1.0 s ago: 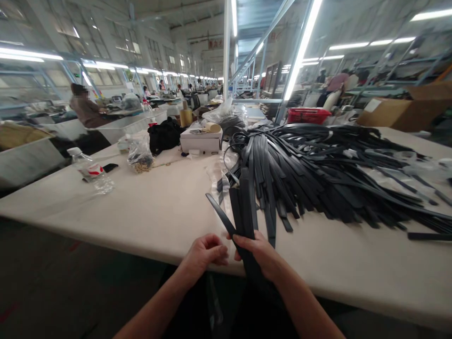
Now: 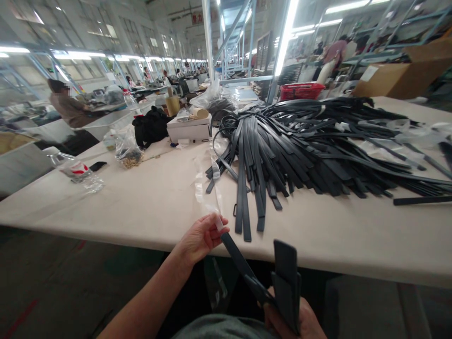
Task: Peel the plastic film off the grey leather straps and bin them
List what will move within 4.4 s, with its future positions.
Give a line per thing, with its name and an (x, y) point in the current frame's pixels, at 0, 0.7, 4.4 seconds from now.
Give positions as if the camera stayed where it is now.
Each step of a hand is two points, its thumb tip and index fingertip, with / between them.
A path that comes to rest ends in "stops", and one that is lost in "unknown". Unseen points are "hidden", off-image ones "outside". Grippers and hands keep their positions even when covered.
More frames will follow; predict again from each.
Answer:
bunch of grey leather straps: (286, 287) (242, 303) hidden
grey leather strap: (245, 268) (242, 257) (223, 233)
left hand: (217, 214)/(218, 219) (219, 213)/(221, 218) (231, 244)/(243, 248)
right hand: (267, 301)/(268, 320) (272, 306)/(258, 289) unknown

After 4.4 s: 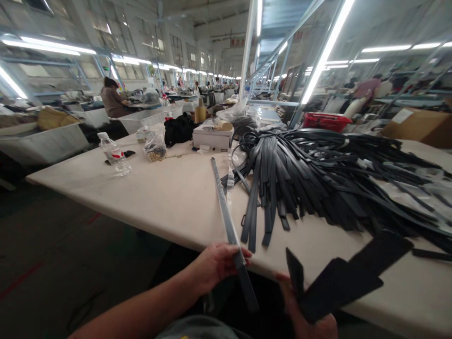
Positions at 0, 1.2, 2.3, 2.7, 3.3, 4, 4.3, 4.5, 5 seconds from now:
grey leather strap: (232, 237) (235, 251) outside outside outside hidden hidden outside hidden
clear plastic film sleeve: (225, 209) (238, 245) outside outside outside outside hidden outside hidden
left hand: (239, 248)/(249, 256) (257, 214)/(261, 216) outside outside (266, 324)/(269, 316) (262, 322)/(264, 317) (260, 317)/(263, 313) (259, 315)/(261, 311) (257, 309)/(259, 305)

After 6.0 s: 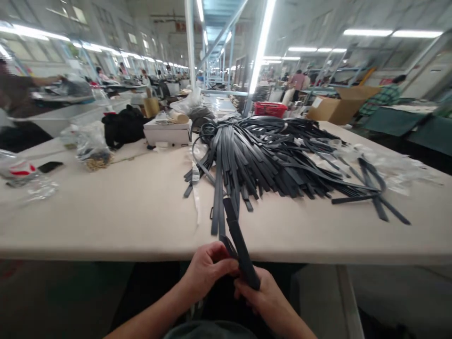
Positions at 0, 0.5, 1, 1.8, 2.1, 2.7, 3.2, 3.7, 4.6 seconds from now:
bunch of grey leather straps: (242, 254) (223, 245) (255, 219) (224, 209) (215, 206) (205, 206) (202, 200) (208, 200) (228, 184)
clear plastic film sleeve: (196, 193) (196, 193) (196, 193) (199, 230) (193, 245) (195, 255) (188, 253) (196, 272) (211, 246)
grey leather strap: (230, 249) (204, 241) (222, 227) (205, 212) (199, 214) (194, 226) (183, 231) (187, 225) (209, 207)
left hand: (239, 261)/(236, 262) (214, 245)/(217, 247) (208, 224)/(211, 222) (189, 244)/(192, 247) (184, 266)/(187, 269) (189, 290)/(184, 298) (187, 255)/(190, 241) (199, 252)/(196, 251) (212, 289)/(220, 297)
right hand: (234, 279)/(232, 277) (212, 271)/(210, 276) (234, 230)/(234, 235) (211, 214)/(213, 219) (204, 215)/(206, 219) (197, 229)/(204, 230) (190, 233)/(197, 238) (195, 231)/(200, 237) (214, 211)/(217, 215)

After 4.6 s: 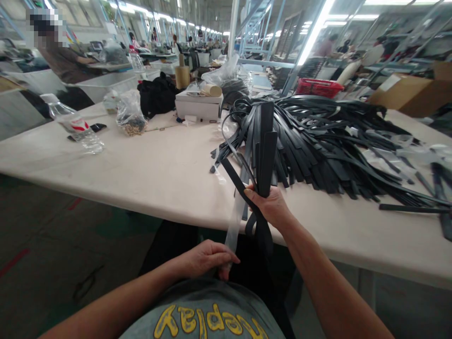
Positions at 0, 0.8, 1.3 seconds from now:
bunch of grey leather straps: (264, 165) (334, 250) (247, 268)
clear plastic film sleeve: (235, 221) (213, 182) (213, 181)
grey leather strap: (239, 185) (264, 238) (242, 231)
left hand: (234, 257)/(238, 266) (220, 196)/(218, 204) (229, 203)/(231, 210)
right hand: (245, 190)/(245, 194) (276, 257)/(273, 251) (265, 273)/(254, 254)

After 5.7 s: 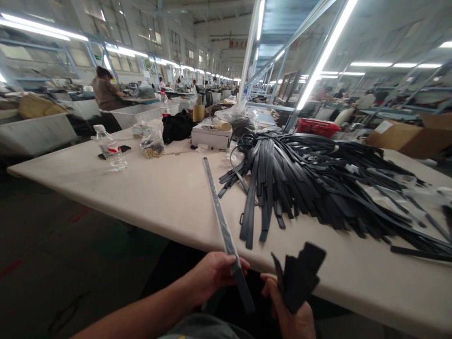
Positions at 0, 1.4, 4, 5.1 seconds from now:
bunch of grey leather straps: (300, 278) hidden outside hidden
clear plastic film sleeve: (221, 218) (218, 281) hidden hidden
grey leather strap: (227, 237) (218, 281) hidden hidden
left hand: (236, 260)/(247, 268) (254, 236)/(259, 240) (253, 322)/(260, 310) (234, 243)/(238, 248)

